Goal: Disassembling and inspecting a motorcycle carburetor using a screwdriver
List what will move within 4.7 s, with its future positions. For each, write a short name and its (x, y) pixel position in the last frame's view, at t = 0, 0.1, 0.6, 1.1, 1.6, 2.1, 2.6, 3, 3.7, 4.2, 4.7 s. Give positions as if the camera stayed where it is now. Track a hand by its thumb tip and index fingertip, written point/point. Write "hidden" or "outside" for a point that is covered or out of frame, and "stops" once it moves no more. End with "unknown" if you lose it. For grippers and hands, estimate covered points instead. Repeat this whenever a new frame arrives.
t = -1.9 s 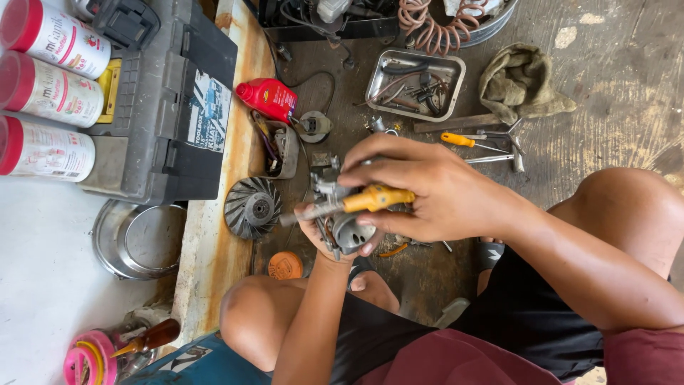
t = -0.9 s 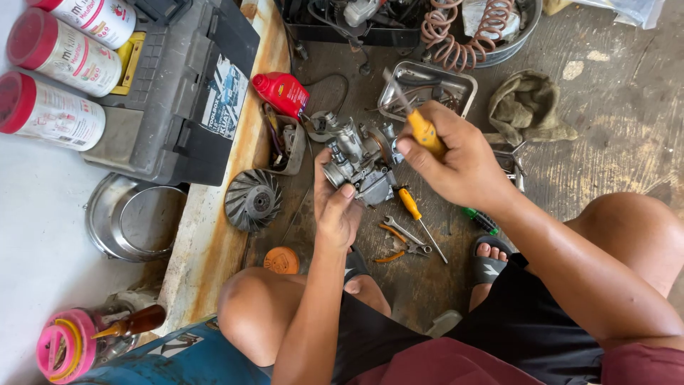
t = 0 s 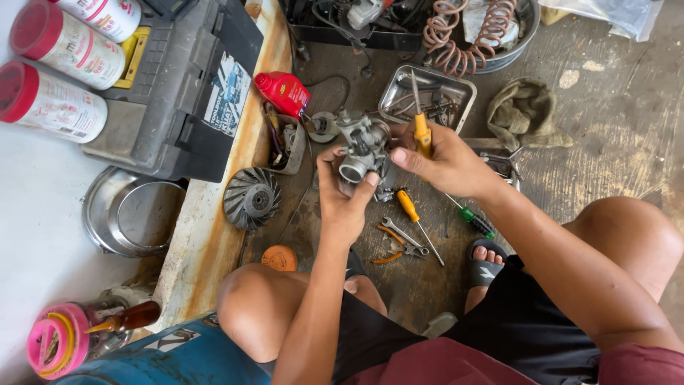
grey metal carburetor: (363, 150) (356, 147) (365, 160) (370, 169) (404, 87) (401, 66) (394, 84) (397, 81) (392, 93) stops
worn orange-handled flat screwdriver: (420, 123) (397, 136) (380, 162) (407, 162) (430, 76) (400, 48) (391, 57) (388, 59) (449, 91) (394, 81) (389, 110)
rectangular steel parts tray: (429, 101) (429, 101) (429, 101) (429, 101) (429, 101) (429, 101) (429, 101) (429, 101) (426, 102) (416, 93) (416, 93)
left hand: (379, 181)/(349, 155) (369, 168)/(344, 146) (352, 163)/(350, 153) (351, 168)/(355, 163) (360, 114)/(351, 106) (351, 111)/(345, 101) (351, 112)/(347, 104) (350, 114)/(346, 107) stops
right hand: (396, 155)/(403, 158) (396, 146)/(394, 153) (390, 156)/(386, 160) (388, 164)/(389, 168) (418, 92)/(429, 91) (405, 81)/(426, 77) (398, 94)/(417, 94) (395, 98)/(410, 88) (457, 129)/(468, 120) (395, 134)/(410, 122) (393, 153)/(406, 139)

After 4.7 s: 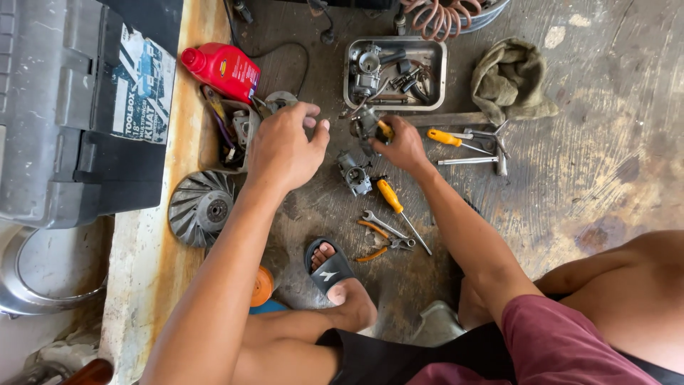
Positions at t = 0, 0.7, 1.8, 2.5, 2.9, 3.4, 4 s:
carburetor with orange-banded intake: (367, 125) (395, 62) (398, 72) stops
silver carburetor with tall cap: (355, 174) (355, 174) (355, 174) (342, 175) (357, 151) (389, 161) (401, 169)
worn orange-handled flat screwdriver: (383, 127) (395, 58) (425, 90) (409, 167) stops
left hand: (322, 125)/(315, 115) (328, 124)/(321, 114) (318, 129)/(319, 125) (344, 129)/(330, 166) (316, 137)/(309, 124) (415, 236)/(352, 102) (408, 233)/(370, 113)
right hand: (370, 142)/(383, 122) (383, 76)/(404, 61) (410, 97)/(418, 89) (337, 194)/(352, 164) (364, 165)/(366, 141) (425, 169)/(408, 116) (442, 184)/(423, 117)

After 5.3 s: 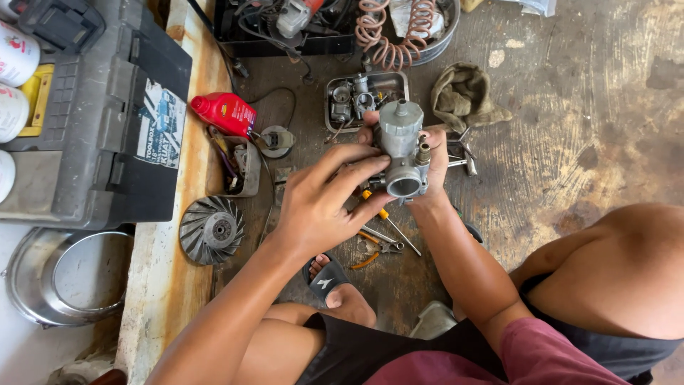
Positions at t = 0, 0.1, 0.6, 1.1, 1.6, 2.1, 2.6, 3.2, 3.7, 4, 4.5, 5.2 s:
silver carburetor with tall cap: (402, 150) (407, 150) (429, 162) (461, 159) (478, 141) (541, 143) (517, 147) (453, 146) (441, 148) (390, 129) (401, 139) (399, 144)
left hand: (386, 192)/(386, 161) (386, 194)/(387, 165) (402, 204)/(405, 177) (402, 206)/(407, 182) (390, 193)/(391, 166) (378, 178)/(370, 147) (373, 169)/(364, 139) (363, 164)/(360, 138) (366, 163)/(362, 137) (363, 165)/(331, 123) (342, 153)/(338, 147) (336, 156)/(318, 160)
right hand: (428, 132)/(368, 110) (429, 134)/(368, 112) (427, 140)/(367, 120) (423, 138)/(368, 121) (403, 132)/(343, 106) (390, 106)/(338, 97) (397, 94)/(345, 92) (400, 94)/(347, 90) (399, 97)/(356, 88) (403, 98)/(379, 92) (397, 112)/(367, 68) (395, 123)/(376, 76)

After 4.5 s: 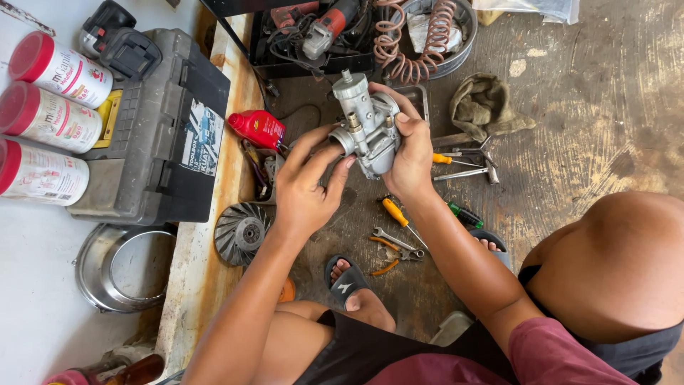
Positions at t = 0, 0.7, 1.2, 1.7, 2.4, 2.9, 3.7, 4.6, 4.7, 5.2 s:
silver carburetor with tall cap: (366, 126) (366, 130) (366, 133) (352, 142) (347, 150) (347, 166) (338, 158) (339, 167) stops
left hand: (348, 157)/(345, 151) (344, 160)/(328, 163) (329, 150)/(339, 148) (332, 153)/(330, 159) (372, 169)/(327, 120) (298, 133)/(303, 147) (341, 172)/(306, 113) (330, 169)/(304, 122) (331, 171)/(306, 121) (329, 170)/(310, 118)
right hand: (399, 121)/(373, 83) (397, 130)/(380, 90) (400, 137)/(383, 92) (371, 166)/(363, 100) (345, 163)/(361, 108) (328, 171)/(364, 147) (347, 154)/(359, 150) (332, 161)/(344, 157) (334, 161)/(347, 159) (338, 161)/(347, 158)

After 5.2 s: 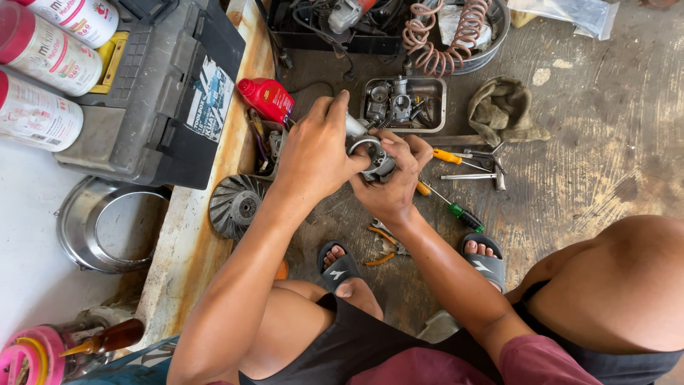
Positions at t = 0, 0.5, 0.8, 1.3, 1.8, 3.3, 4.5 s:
silver carburetor with tall cap: (369, 153) (373, 152) (373, 152) (372, 154) (370, 149) (433, 107) (418, 91)
left hand: (354, 153)/(343, 95) (359, 158)/(348, 94) (362, 162)/(346, 99) (355, 158)/(342, 106) (363, 160)/(340, 105) (341, 118)/(344, 121) (358, 140)/(361, 128)
right hand: (368, 145)/(382, 143) (372, 146)/(386, 144) (373, 150)/(384, 144) (370, 151)/(378, 144) (367, 150)/(371, 135) (418, 118)/(447, 108) (455, 106)/(458, 121)

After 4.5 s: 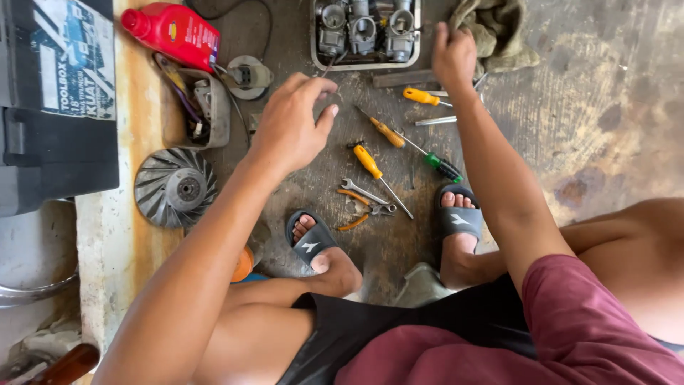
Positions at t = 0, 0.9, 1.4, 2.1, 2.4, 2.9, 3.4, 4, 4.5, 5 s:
carburetor with orange-banded intake: (362, 29) (362, 29) (362, 29) (366, 25) (367, 26) (329, 48) (309, 92) (306, 104) (305, 111) (307, 113)
short black hose piece: (355, 143) (349, 147) (355, 115) hidden hidden hidden (374, 85) (351, 142) (358, 141) (346, 146)
left hand: (328, 109)/(330, 90) (325, 93)/(311, 81) (310, 107)/(305, 96) (309, 106)/(304, 92) (308, 105)/(304, 90) (342, 106)/(270, 37) (325, 120)/(272, 53) (327, 137)/(273, 65) (332, 140)/(272, 67) (334, 144)/(275, 66)
right hand: (441, 25)/(444, 45) (350, 147)/(353, 138) (351, 117)/(357, 113) (364, 42)/(378, 19) (362, 41)/(377, 11) (345, 98)/(364, 45) (409, 68)/(387, 51) (382, 96)/(372, 86) (390, 89)/(381, 85) (379, 96)/(374, 92)

